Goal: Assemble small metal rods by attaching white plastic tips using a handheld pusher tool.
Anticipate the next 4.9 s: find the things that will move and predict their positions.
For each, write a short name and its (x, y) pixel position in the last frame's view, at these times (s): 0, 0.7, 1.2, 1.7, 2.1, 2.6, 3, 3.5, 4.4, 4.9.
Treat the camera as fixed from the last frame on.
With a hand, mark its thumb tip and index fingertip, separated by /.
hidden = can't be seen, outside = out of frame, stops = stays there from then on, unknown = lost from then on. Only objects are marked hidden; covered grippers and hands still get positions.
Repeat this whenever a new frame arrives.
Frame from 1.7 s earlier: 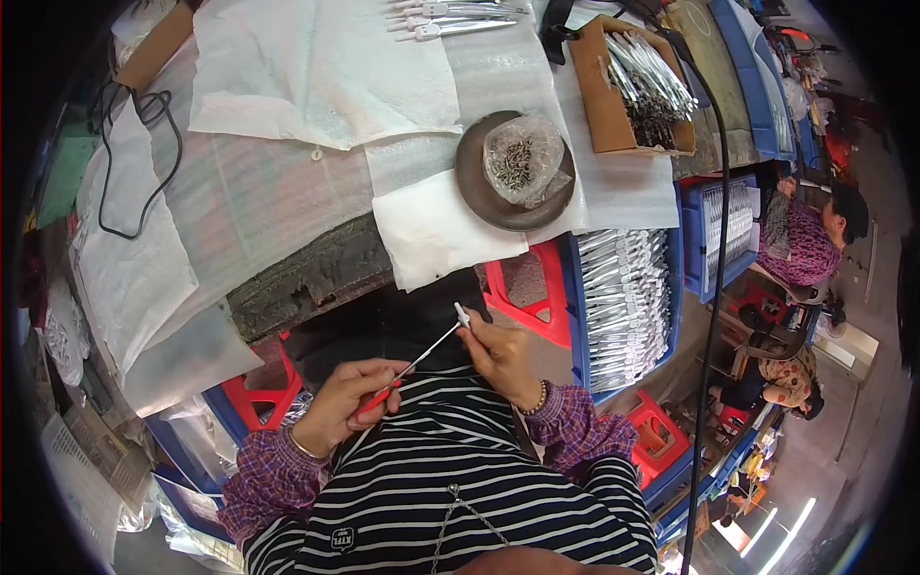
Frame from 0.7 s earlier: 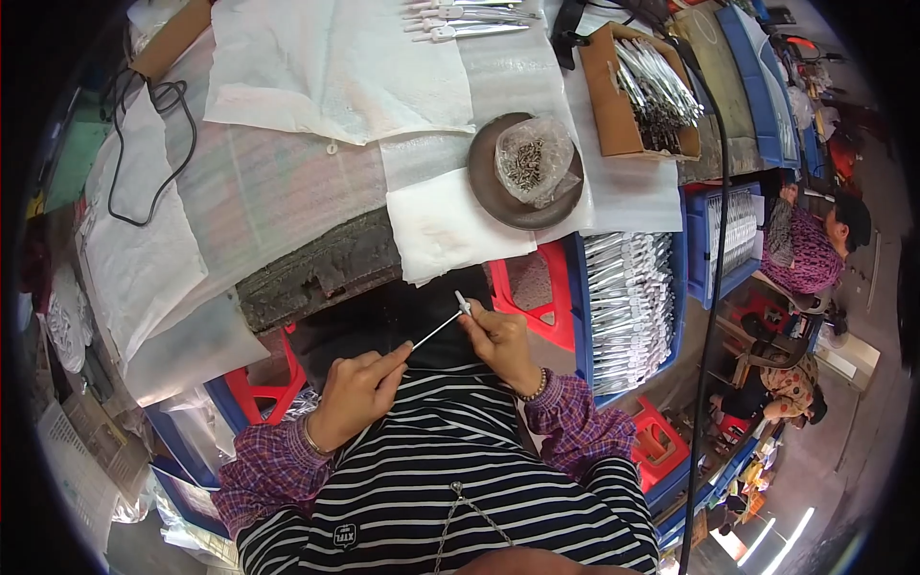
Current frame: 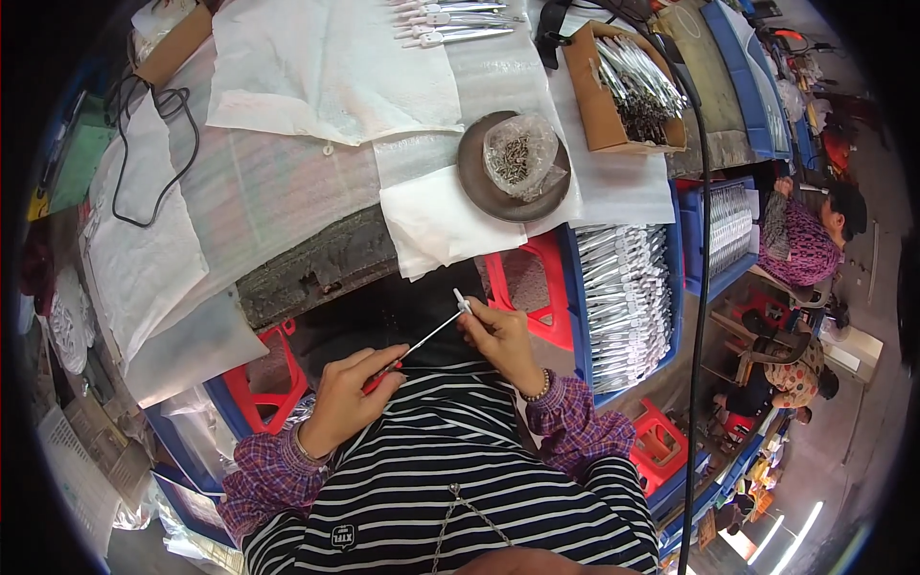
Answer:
red-handled screwdriver: (408, 352) (403, 357) (401, 350) (399, 347) (280, 395) (209, 422) (214, 411) (193, 447) (379, 306) (408, 328)
metal rod with white plastic tip: (470, 315) (462, 319) (463, 316) (464, 309) (460, 322) (439, 330) (435, 328) (434, 329) (429, 353) (446, 352)
small whitish plastic block: hidden hidden hidden hidden hidden hidden hidden hidden (386, 307) (410, 323)
left hand: (400, 377)/(404, 347) (395, 356)/(411, 359) (400, 363)/(403, 347) (401, 367)/(399, 346) (290, 391)/(279, 385) (228, 429)/(212, 424) (229, 426)/(213, 418) (201, 450)/(197, 444) (380, 313)/(371, 297) (405, 331)/(398, 313)
right hand: (465, 316)/(459, 308) (456, 321)/(456, 309) (455, 315)/(459, 318) (457, 312)/(458, 302) (449, 316)/(438, 293) (428, 331)/(412, 312) (426, 330)/(408, 310) (425, 332)/(409, 311) (420, 350)/(401, 332) (436, 317)/(433, 344)

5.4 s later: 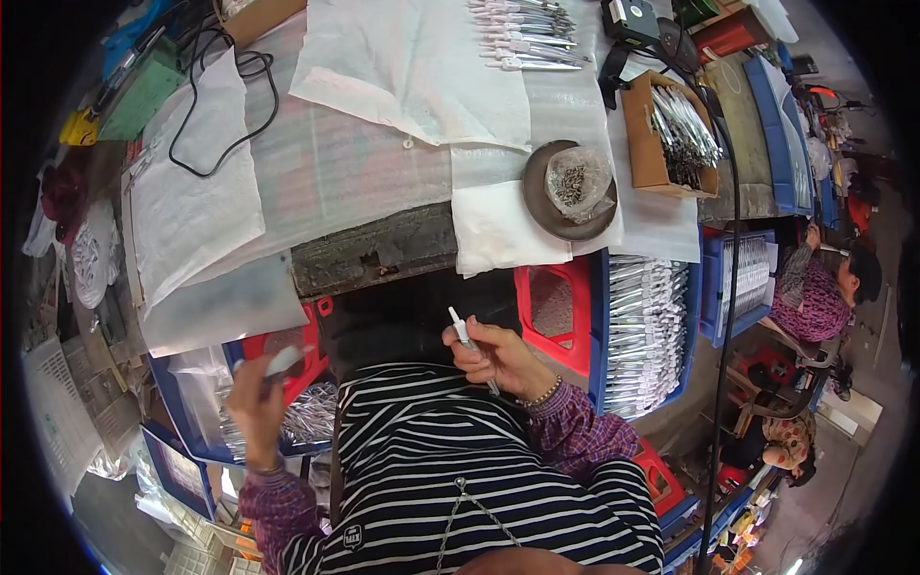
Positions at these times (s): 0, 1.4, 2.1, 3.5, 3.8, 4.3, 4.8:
red-handled screwdriver: (277, 367) (338, 343) (344, 335) (394, 282) (437, 246) (444, 256) (444, 263)
metal rod with white plastic tip: (471, 349) (691, 254) (680, 235) hidden hidden hidden hidden
left hand: (276, 378)/(270, 360) (323, 354)/(334, 338) (328, 350)/(342, 333) (382, 301)/(398, 285) (413, 265)/(434, 234) (420, 264)/(443, 237) (417, 263)/(446, 240)
right hand: (469, 317)/(443, 342) (687, 253)/(695, 245) (661, 247)/(665, 234) (679, 193)/(690, 180) (677, 182)/(679, 179) (688, 163)/(684, 158) (685, 157)/(682, 150)

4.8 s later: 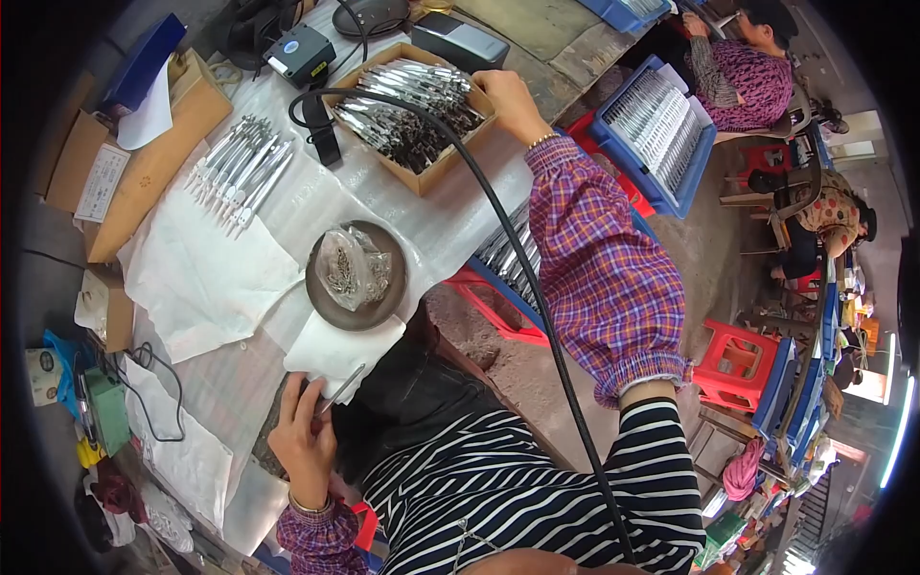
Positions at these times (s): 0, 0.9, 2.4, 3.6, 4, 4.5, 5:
red-handled screwdriver: (335, 397) (332, 400) (354, 429) (226, 221) (245, 203) (245, 200) (237, 219)
left hand: (320, 410)/(318, 384) (316, 409)/(314, 386) (349, 430)/(337, 412) (226, 226)/(222, 215) (240, 215)/(239, 207) (246, 219)/(243, 211) (242, 223)/(240, 215)
right hand: (473, 92)/(467, 87) (554, 184)/(555, 172) outside (386, 343)/(400, 373) (392, 360)/(412, 387) (392, 359)/(408, 388) (393, 403)/(388, 395)

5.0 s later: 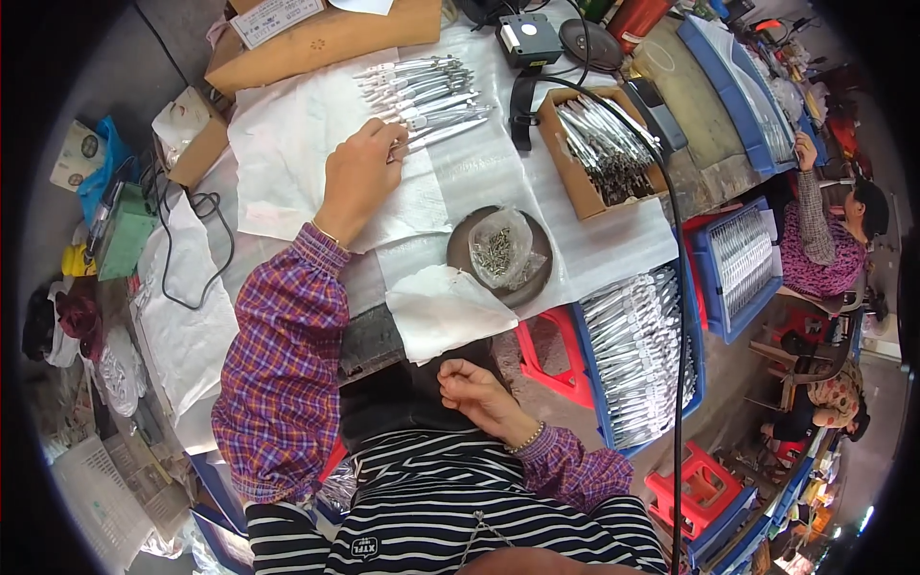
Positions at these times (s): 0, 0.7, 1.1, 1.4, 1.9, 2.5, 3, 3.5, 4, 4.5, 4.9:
red-handled screwdriver: (398, 139) (407, 127) (354, 124) (411, 381) (432, 382) (429, 418) (430, 417) (429, 428) (424, 428) (423, 417) (428, 417)
metal rod with white plastic tip: (438, 132) (438, 129) (437, 273) (440, 405) (484, 401) (497, 389) (498, 383) (498, 394) (493, 393) (494, 384) (495, 382)
left hand: (401, 146)/(403, 138) (398, 133)/(399, 127) (351, 157)/(352, 149) (388, 381)/(399, 371) (424, 407)/(426, 384) (418, 446)/(420, 417) (417, 437)/(420, 416) (414, 431)/(436, 435) (418, 438)/(420, 424) (419, 432)/(420, 414) (421, 435)/(423, 413)
right hand: (448, 383)/(444, 374) (448, 393)/(444, 383) (456, 395)/(443, 391) (466, 387)/(444, 391) (477, 383)/(457, 391) (494, 369)/(471, 372) (485, 381)/(476, 366) (487, 394)/(484, 374) (482, 395)/(479, 383) (484, 385)/(479, 371) (484, 384)/(478, 370)

